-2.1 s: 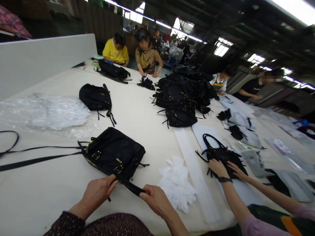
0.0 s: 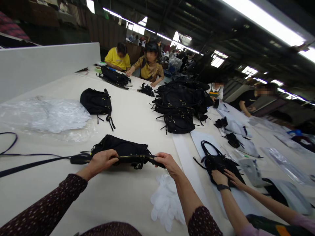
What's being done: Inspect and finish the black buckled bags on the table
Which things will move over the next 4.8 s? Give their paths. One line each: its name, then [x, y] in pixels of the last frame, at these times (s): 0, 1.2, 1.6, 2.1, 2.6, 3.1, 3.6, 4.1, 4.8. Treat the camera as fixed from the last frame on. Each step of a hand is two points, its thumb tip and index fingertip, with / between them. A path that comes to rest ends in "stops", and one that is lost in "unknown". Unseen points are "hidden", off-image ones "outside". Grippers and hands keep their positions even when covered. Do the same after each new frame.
black buckled bag with beige lining and long strap: [120, 151] [116, 156] [111, 158] [115, 159] [116, 161] [115, 165] [117, 163] [118, 164] [122, 159]
left hand: [118, 159]/[117, 159] [121, 162]/[123, 156] [131, 164]/[127, 162] [104, 156]/[99, 158] [72, 189]/[67, 192] [95, 159]/[97, 153] [130, 166]/[129, 169] [132, 152]/[131, 154] [138, 150]/[136, 152]
right hand: [155, 158]/[154, 159] [145, 164]/[142, 160] [138, 163]/[134, 157] [139, 167]/[135, 162] [149, 163]/[145, 160] [146, 166]/[141, 163] [149, 164]/[142, 161] [142, 172]/[138, 173] [145, 165]/[144, 159]

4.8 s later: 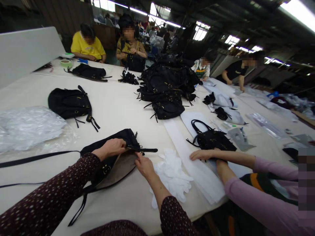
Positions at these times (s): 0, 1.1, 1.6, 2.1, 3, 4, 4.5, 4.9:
black buckled bag with beige lining and long strap: [109, 161] [101, 153] [103, 169] [97, 166] [103, 169] [104, 166] stops
left hand: [124, 148]/[124, 149] [78, 168]/[79, 169] unknown
right hand: [137, 160]/[135, 154] [119, 133]/[106, 124] [106, 167]/[98, 170] unknown

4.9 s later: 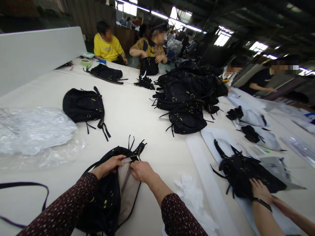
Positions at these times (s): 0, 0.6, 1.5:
right hand: [133, 170]/[133, 168] [136, 168]/[132, 166] [136, 186]/[131, 184]

